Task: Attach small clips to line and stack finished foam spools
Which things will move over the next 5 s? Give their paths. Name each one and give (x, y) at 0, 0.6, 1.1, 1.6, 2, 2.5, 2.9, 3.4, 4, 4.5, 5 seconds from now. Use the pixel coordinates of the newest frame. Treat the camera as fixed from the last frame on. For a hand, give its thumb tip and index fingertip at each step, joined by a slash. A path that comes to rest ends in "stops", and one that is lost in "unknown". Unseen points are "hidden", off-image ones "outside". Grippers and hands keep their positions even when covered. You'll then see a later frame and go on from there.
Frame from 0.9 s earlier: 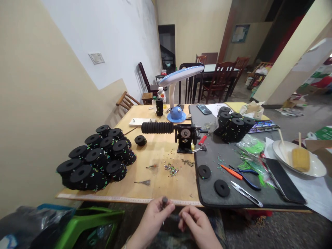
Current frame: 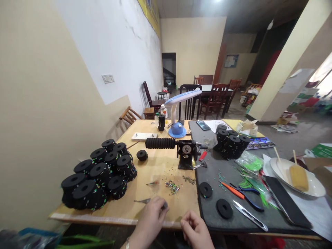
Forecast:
gray wire-loop bundle with white stem: (164, 206) (167, 189) (160, 190) stops
tiny metal clip: hidden hidden hidden hidden (187, 180) (171, 220) stops
left hand: (166, 208)/(167, 214) (164, 195)/(168, 194) (179, 182)/(182, 184) (190, 179)/(188, 173) (185, 185)/(187, 185) (171, 216)/(171, 218) (171, 220)/(172, 221) stops
right hand: (179, 218)/(184, 227) (190, 214)/(191, 223) (195, 213)/(194, 223) (204, 213)/(204, 224) (202, 221)/(203, 233) (171, 232)/(175, 242) (169, 236)/(174, 244) stops

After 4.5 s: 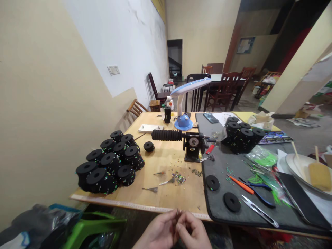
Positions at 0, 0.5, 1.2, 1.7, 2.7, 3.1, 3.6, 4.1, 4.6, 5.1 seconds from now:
left hand: (180, 209)/(181, 212) (180, 209)/(180, 211) (180, 209)/(180, 211) (180, 208)/(180, 211) (180, 209)/(180, 213) (180, 209)/(179, 213) (177, 205)/(175, 209) (160, 192)/(157, 195) (150, 192)/(147, 194) (164, 203)/(164, 209)
right hand: (174, 224)/(180, 231) (175, 224)/(180, 231) (176, 223)/(180, 230) (176, 223)/(180, 229) (178, 218)/(181, 226) (179, 212)/(180, 220) (177, 211)/(180, 219) (181, 210)/(181, 217) (191, 204)/(189, 208) (198, 201)/(195, 197)

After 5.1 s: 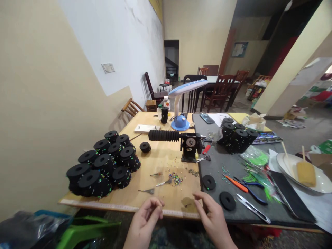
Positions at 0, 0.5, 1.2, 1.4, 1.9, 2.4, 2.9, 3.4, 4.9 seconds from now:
gray wire-loop bundle with white stem: (165, 183) (165, 183) (171, 180) (170, 183) (173, 217) (176, 230) (176, 228) (177, 225) (172, 224)
left hand: (162, 205)/(162, 211) (170, 218)/(170, 225) (163, 185)/(170, 181) (165, 185)/(171, 182) (178, 216)/(174, 215) (182, 223)/(179, 223) (183, 223)/(180, 225) (183, 223)/(182, 224) (182, 224)/(176, 231)
right hand: (196, 201)/(192, 197) (166, 224)/(170, 229) (186, 210)/(187, 217) (188, 209)/(188, 216) (185, 213)/(185, 222) (183, 215)/(183, 223) (180, 217)/(181, 225) (182, 215)/(182, 223) (177, 230)/(180, 239)

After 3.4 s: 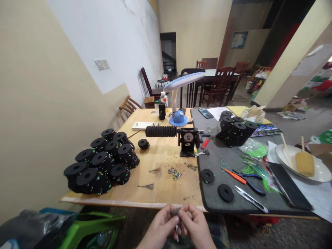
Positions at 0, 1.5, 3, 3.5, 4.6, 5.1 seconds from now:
gray wire-loop bundle with white stem: (176, 218) (171, 216) (172, 220) (173, 220) (163, 205) (167, 214)
left hand: (182, 216)/(181, 216) (180, 217)/(176, 223) (184, 225)/(179, 226) (183, 226)/(179, 227) (171, 203)/(171, 207) (178, 217)/(178, 216)
right hand: (180, 208)/(180, 216) (175, 223)/(180, 230) (185, 211)/(186, 220) (184, 210)/(186, 220) (184, 222)/(187, 226) (184, 215)/(188, 223)

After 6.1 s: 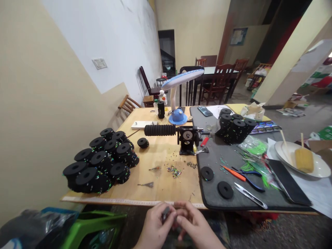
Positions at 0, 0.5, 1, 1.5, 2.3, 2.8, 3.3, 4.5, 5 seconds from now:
gray wire-loop bundle with white stem: (166, 212) (163, 214) (167, 213) (172, 216) (170, 212) (169, 211) (169, 212) (174, 217) (170, 216)
left hand: (176, 211)/(175, 220) (173, 212)/(173, 221) (175, 210)/(174, 210) (179, 213)/(178, 218) (178, 211)/(175, 217) (178, 212)/(174, 217) (176, 213)/(174, 218) (180, 220)/(178, 225) (180, 214)/(179, 222)
right hand: (176, 217)/(173, 206) (172, 213)/(171, 214) (180, 205)/(183, 214) (178, 207)/(180, 215) (178, 208)/(181, 217) (173, 218)/(180, 225) (176, 216)/(180, 224) (184, 205)/(185, 214) (180, 208)/(182, 216)

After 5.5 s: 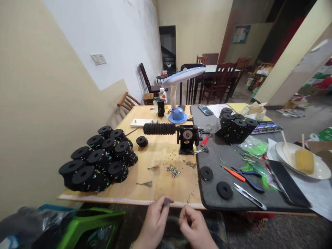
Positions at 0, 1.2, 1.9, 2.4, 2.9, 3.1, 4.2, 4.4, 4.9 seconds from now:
gray wire-loop bundle with white stem: (166, 203) (163, 207) (167, 190) (164, 188) stops
gray wire-loop bundle with dark stem: (145, 183) (145, 183) (145, 183) (147, 184) (148, 184) (152, 184) (168, 203) (174, 206) (176, 213)
left hand: (169, 200)/(173, 203) (175, 205)/(172, 213) (168, 191)/(170, 193) (153, 173)/(156, 169) (140, 188)/(148, 185) (149, 186)/(150, 188) (174, 207)/(170, 210) (180, 211)/(175, 214) (181, 215)/(174, 219)
right hand: (180, 220)/(184, 225) (187, 199)/(183, 195) (180, 201)/(185, 208) (190, 198)/(189, 202) (188, 197)/(188, 202) (187, 198)/(186, 203) (195, 198)/(195, 206) (183, 205)/(184, 214) (180, 208)/(181, 216)

